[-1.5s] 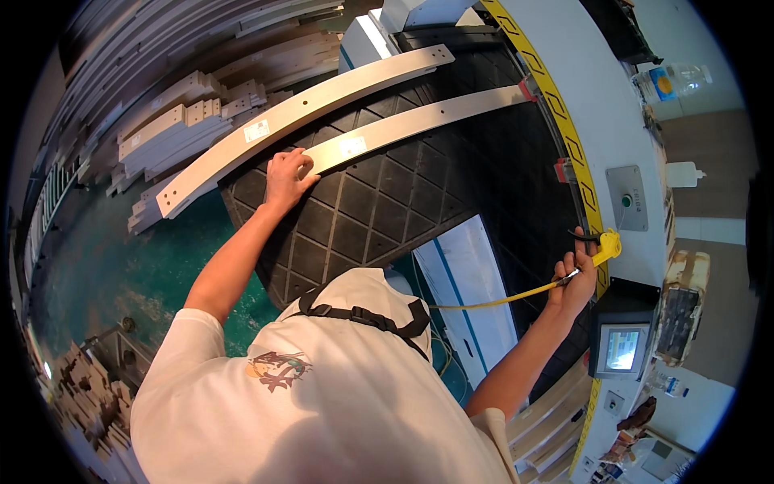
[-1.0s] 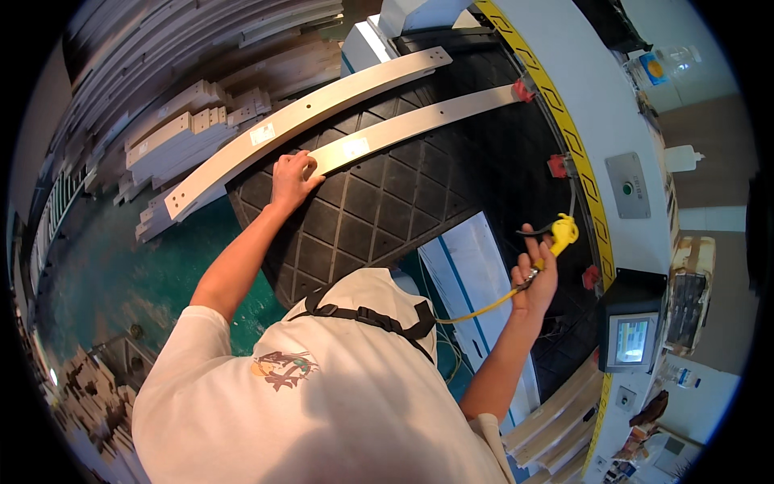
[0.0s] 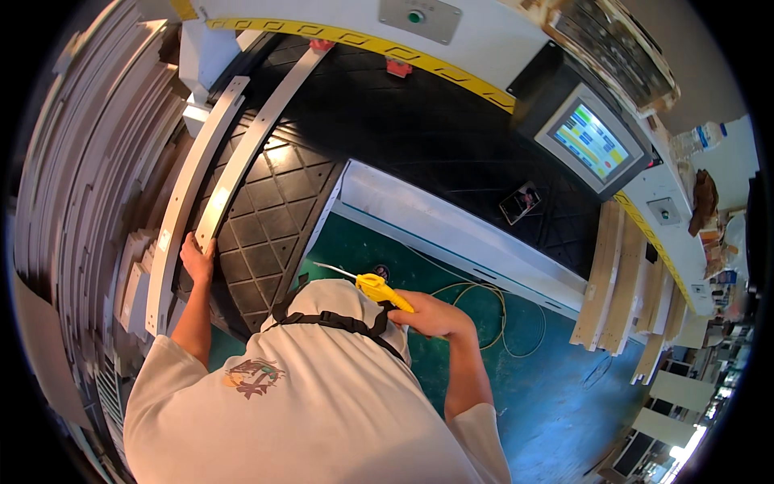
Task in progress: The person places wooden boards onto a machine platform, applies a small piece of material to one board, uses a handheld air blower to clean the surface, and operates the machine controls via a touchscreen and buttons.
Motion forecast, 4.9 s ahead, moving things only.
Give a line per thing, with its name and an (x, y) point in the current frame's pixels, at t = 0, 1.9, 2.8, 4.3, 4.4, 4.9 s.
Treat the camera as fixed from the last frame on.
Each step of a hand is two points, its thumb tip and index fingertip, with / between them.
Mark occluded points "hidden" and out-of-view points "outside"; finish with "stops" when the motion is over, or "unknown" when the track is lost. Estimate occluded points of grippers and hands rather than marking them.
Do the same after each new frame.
long pale wooden board with drilled holes: (252, 139) (289, 94) stops
yellow air blow gun with hose: (379, 290) (371, 412) (406, 368) (408, 384) (388, 382) (403, 384)
left hand: (213, 239)/(193, 231) (516, 220)/(520, 186) (485, 194)/(481, 177) stops
right hand: (389, 314)/(384, 297) (343, 407)/(356, 396) (394, 383)/(393, 353) (407, 397)/(384, 379) (398, 395)/(373, 380) (404, 396)/(375, 379)

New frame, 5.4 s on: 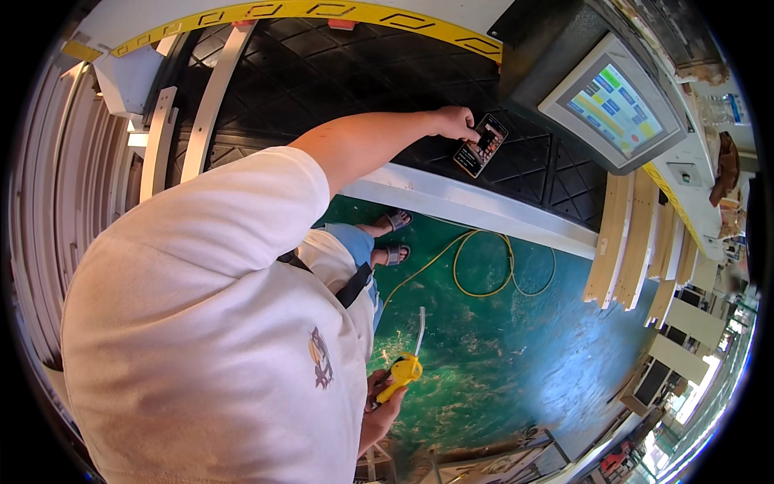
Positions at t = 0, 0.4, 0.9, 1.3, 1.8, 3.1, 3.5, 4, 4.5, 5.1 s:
long pale wooden board with drilled holes: (213, 97) (213, 97) (214, 132) (256, 149) (250, 145) (340, 236) (226, 223) (186, 205) (188, 188) (176, 174)
yellow air blow gun with hose: (402, 374) (407, 331) (368, 221) (334, 184) (364, 100) (480, 387) (455, 383) (457, 340) (434, 281) (406, 239)
left hand: (478, 141)/(470, 130) (343, 66)/(343, 65) (241, 100)/(227, 85) (280, 172)/(269, 141) (285, 173)/(275, 142) (370, 222)/(404, 209) (234, 182)/(251, 180) (220, 207)/(203, 200) (219, 198)/(200, 185) (205, 190)/(187, 176)
right hand: (412, 388)/(382, 374) (415, 345)/(382, 335) (374, 242)/(361, 258) (342, 191)/(348, 215) (365, 107)/(372, 132) (460, 386)/(466, 368) (432, 388)/(441, 372) (433, 354)/(438, 332) (413, 305)/(416, 277) (389, 273)/(388, 247)

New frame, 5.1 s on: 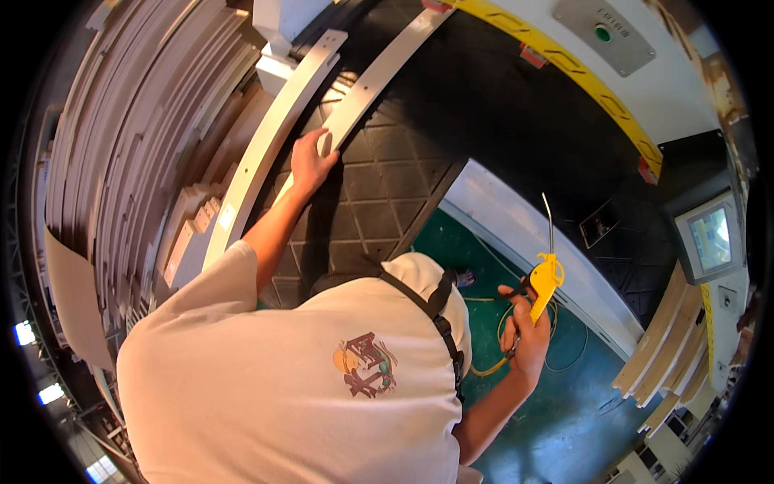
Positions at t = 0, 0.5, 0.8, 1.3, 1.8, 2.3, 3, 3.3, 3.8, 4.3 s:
long pale wooden board with drilled holes: (343, 119) (339, 127) (340, 126) (345, 120) (357, 104) (358, 102) (362, 91) (369, 84) stops
yellow air blow gun with hose: (544, 281) (530, 277) (528, 262) (578, 188) (609, 110) (515, 234) (477, 288) (484, 280) (489, 281) (534, 273)
left hand: (337, 151)/(324, 127) (337, 154)/(329, 133) (338, 153)/(330, 132) (338, 153)/(331, 133) (338, 152)/(331, 133) (337, 152)/(328, 136) (357, 118)/(347, 102) (369, 101)/(359, 83) (380, 88)/(368, 73) (380, 89)/(368, 73)
right hand: (521, 305)/(522, 282) (506, 300)/(507, 280) (506, 289)/(495, 276) (544, 218)/(553, 188) (572, 121)/(580, 107) (493, 271)/(480, 255) (465, 312)/(464, 298) (475, 302)/(477, 287) (477, 304)/(479, 288) (531, 294)/(514, 264)

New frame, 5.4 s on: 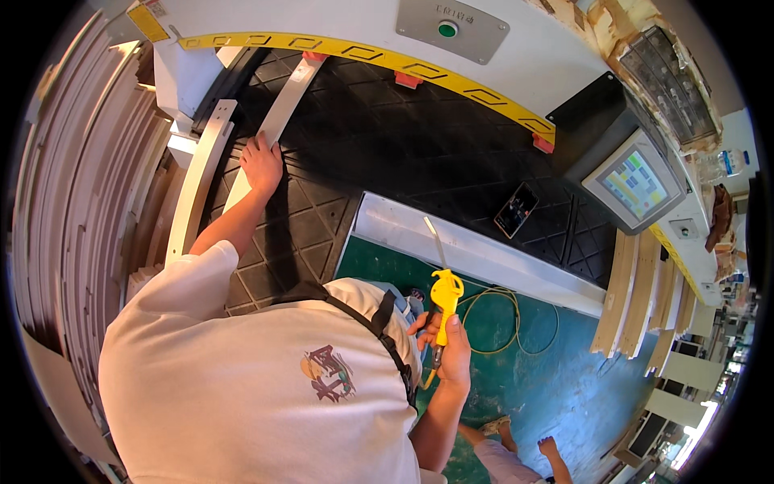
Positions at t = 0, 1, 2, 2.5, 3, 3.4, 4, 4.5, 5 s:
long pale wooden board with drilled holes: (267, 138) (266, 139) (266, 139) (264, 140) (266, 140) (267, 137) (303, 198) (321, 229) (316, 234)
yellow air blow gun with hose: (446, 296) (461, 321) (488, 336) (467, 349) (448, 347) (478, 330) (396, 241) (465, 167) (472, 174)
left hand: (276, 143)/(261, 130) (276, 146)/(260, 131) (277, 144)/(262, 132) (275, 145)/(260, 132) (277, 144)/(261, 130) (280, 138)/(264, 123) (319, 208)/(306, 180) (336, 239)/(330, 210) (329, 245)/(311, 210)
right hand: (458, 313)/(431, 320) (471, 334)/(448, 344) (484, 352)/(471, 353) (467, 364)/(459, 363) (460, 360)/(452, 362) (479, 347)/(468, 342) (400, 253)/(400, 268) (461, 167)/(461, 182) (470, 177)/(466, 193)

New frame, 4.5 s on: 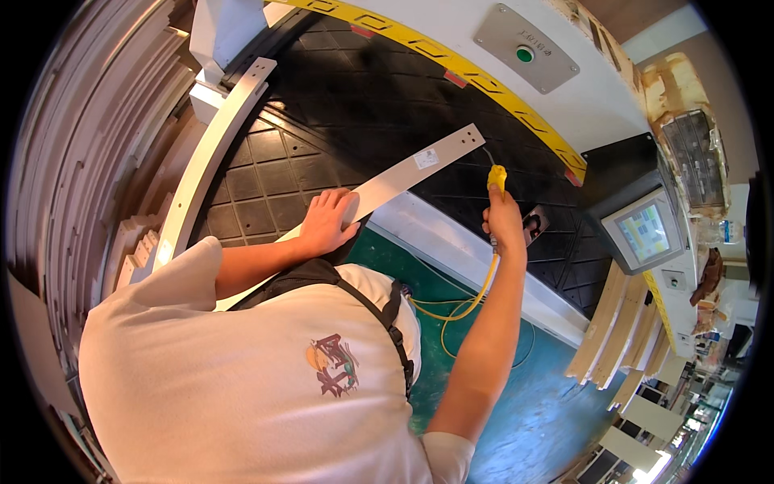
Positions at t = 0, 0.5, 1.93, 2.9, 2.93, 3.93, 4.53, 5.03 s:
long pale wooden board with drilled holes: (342, 211) (336, 214) (461, 159) (481, 109) (478, 106) hidden hidden hidden
yellow air blow gun with hose: (496, 181) (503, 190) (424, 380) (441, 346) (439, 346) (461, 310) (448, 333) (450, 333)
left hand: (355, 224)/(355, 193) (345, 228)/(336, 189) (432, 171)/(452, 144) (477, 136)/(476, 109) (476, 130)/(475, 105) (477, 111)/(475, 102) (483, 112)/(481, 102) (510, 98)/(503, 106)
right hand: (494, 181)/(488, 194) (501, 193)/(492, 207) (414, 388)/(413, 365) (436, 355)/(424, 337) (435, 357)/(422, 338) (456, 330)/(448, 300) (440, 351)/(437, 324) (438, 350)/(441, 322)

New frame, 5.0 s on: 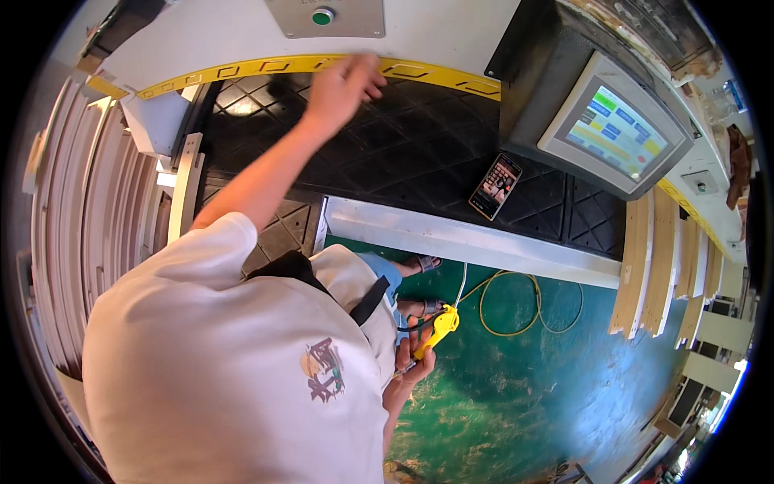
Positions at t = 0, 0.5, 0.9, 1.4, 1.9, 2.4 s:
yellow air blow gun with hose: (441, 325) (438, 326) (431, 334) (440, 368) (408, 413) (379, 397)
left hand: (373, 60)/(380, 71) (333, 20)/(342, 37) (321, 19)/(327, 32) (412, 148)/(413, 151) (423, 154)/(424, 141) (417, 150)/(416, 134)
right hand: (431, 346)/(430, 316) (427, 344)/(425, 317) (419, 351)/(419, 330) (441, 381)/(432, 357) (406, 426)/(377, 409) (385, 408)/(371, 389)

